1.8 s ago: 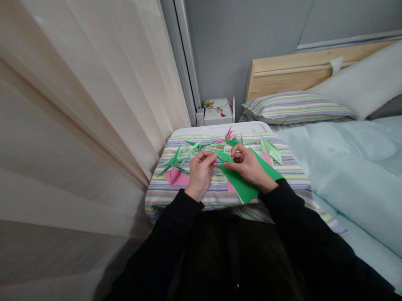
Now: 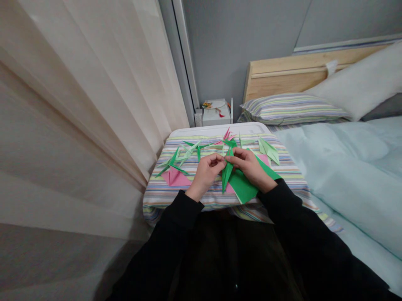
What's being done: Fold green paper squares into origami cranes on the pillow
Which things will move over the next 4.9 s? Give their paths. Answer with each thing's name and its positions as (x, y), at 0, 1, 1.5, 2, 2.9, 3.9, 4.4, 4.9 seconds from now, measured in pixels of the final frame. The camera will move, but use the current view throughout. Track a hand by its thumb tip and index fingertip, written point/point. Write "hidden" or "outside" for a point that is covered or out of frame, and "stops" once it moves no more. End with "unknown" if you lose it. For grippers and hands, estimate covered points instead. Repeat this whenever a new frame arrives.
partly folded green origami crane: (228, 168) (227, 168) (229, 169) (226, 164) (221, 156) stops
left hand: (229, 163)/(225, 166) (225, 165)/(219, 171) (231, 165)/(225, 170) (228, 157)/(223, 165) (215, 154)/(211, 154) (225, 157)/(222, 156) (224, 158)/(222, 160) (225, 159)/(221, 161)
right hand: (225, 157)/(232, 160) (226, 156)/(236, 162) (232, 151)/(236, 156) (225, 157)/(232, 161) (228, 157)/(231, 154) (225, 159)/(229, 156) stops

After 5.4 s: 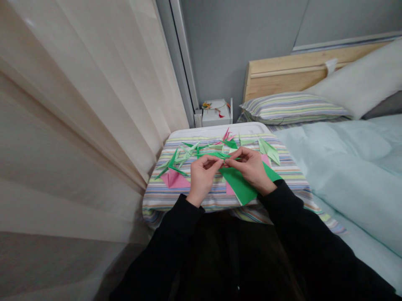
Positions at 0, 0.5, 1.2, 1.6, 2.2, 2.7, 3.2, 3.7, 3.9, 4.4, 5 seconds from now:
partly folded green origami crane: (220, 156) (220, 156) (218, 155) (219, 156) (220, 157) (221, 157) (219, 157) (215, 157) (218, 153) (228, 173) (226, 175)
left hand: (224, 161)/(221, 162) (222, 160)/(218, 163) (220, 159)/(217, 159) (222, 160)/(218, 160) (222, 160)/(215, 161) (221, 159)/(218, 159) (220, 159)/(217, 161) (219, 157)/(206, 156) (222, 156)/(201, 143) (230, 164)/(227, 164) (232, 165)/(228, 168)
right hand: (224, 160)/(232, 162) (224, 159)/(234, 155) (226, 159)/(229, 157) (225, 159)/(230, 160) (224, 160)/(235, 158) (226, 159)/(231, 158) (224, 160)/(230, 160) (224, 159)/(231, 152) (231, 155)/(239, 148) (229, 159)/(236, 149) (226, 159)/(230, 163)

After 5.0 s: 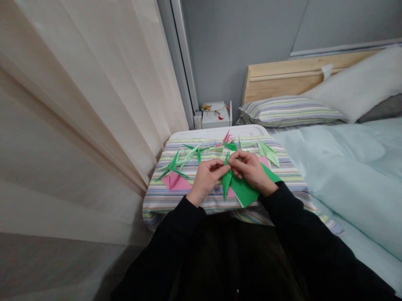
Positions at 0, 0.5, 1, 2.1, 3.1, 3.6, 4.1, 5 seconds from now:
left hand: (233, 167)/(229, 170) (232, 169)/(225, 173) (233, 170)/(224, 173) (227, 162)/(220, 167) (222, 160)/(213, 167) (225, 161)/(218, 164) (208, 153)/(208, 156) (217, 158)/(209, 164)
right hand: (227, 161)/(231, 164) (225, 165)/(231, 167) (231, 154)/(234, 159) (225, 167)/(227, 172) (227, 168)/(232, 170) (226, 166)/(231, 168) (226, 172)/(231, 174) (225, 173)/(231, 175)

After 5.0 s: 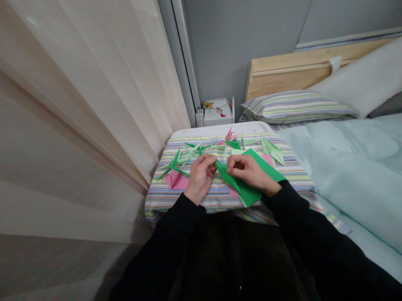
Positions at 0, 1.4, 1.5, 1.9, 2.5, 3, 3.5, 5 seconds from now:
partly folded green origami crane: (225, 171) (229, 173) (230, 172) (228, 172) (227, 177) (227, 170) (224, 164) (227, 161)
left hand: (219, 157)/(211, 163) (225, 157)/(225, 157) (230, 160)/(227, 159) (234, 165)/(230, 164) (238, 170)/(228, 175) (230, 161)/(224, 164) (224, 155)/(220, 158) (228, 160)/(226, 162)
right hand: (227, 172)/(233, 173) (223, 165)/(232, 165) (224, 162)/(234, 163) (227, 159)/(235, 163) (236, 150)/(241, 157) (227, 163)/(231, 167) (229, 161)/(232, 165) (225, 166)/(232, 165)

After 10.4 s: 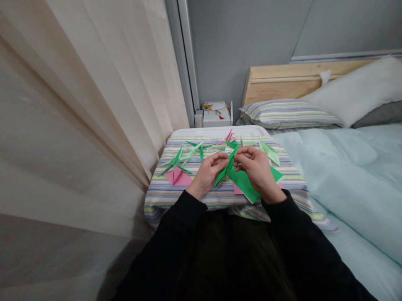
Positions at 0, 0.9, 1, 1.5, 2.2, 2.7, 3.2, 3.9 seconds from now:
partly folded green origami crane: (227, 166) (226, 169) (226, 169) (227, 173) (230, 170) (234, 174) (231, 173) (225, 171)
left hand: (233, 162)/(229, 159) (234, 166)/(225, 162) (233, 166)/(225, 162) (235, 168)/(230, 163) (233, 166)/(228, 163) (239, 172)/(231, 164) (236, 169)/(231, 162) (231, 162)/(230, 161)
right hand: (233, 156)/(237, 155) (227, 159)/(236, 153) (228, 159)/(236, 152) (246, 145)/(254, 143) (229, 163)/(231, 167) (230, 160)/(235, 158) (231, 157)/(236, 152) (230, 158)/(234, 156)

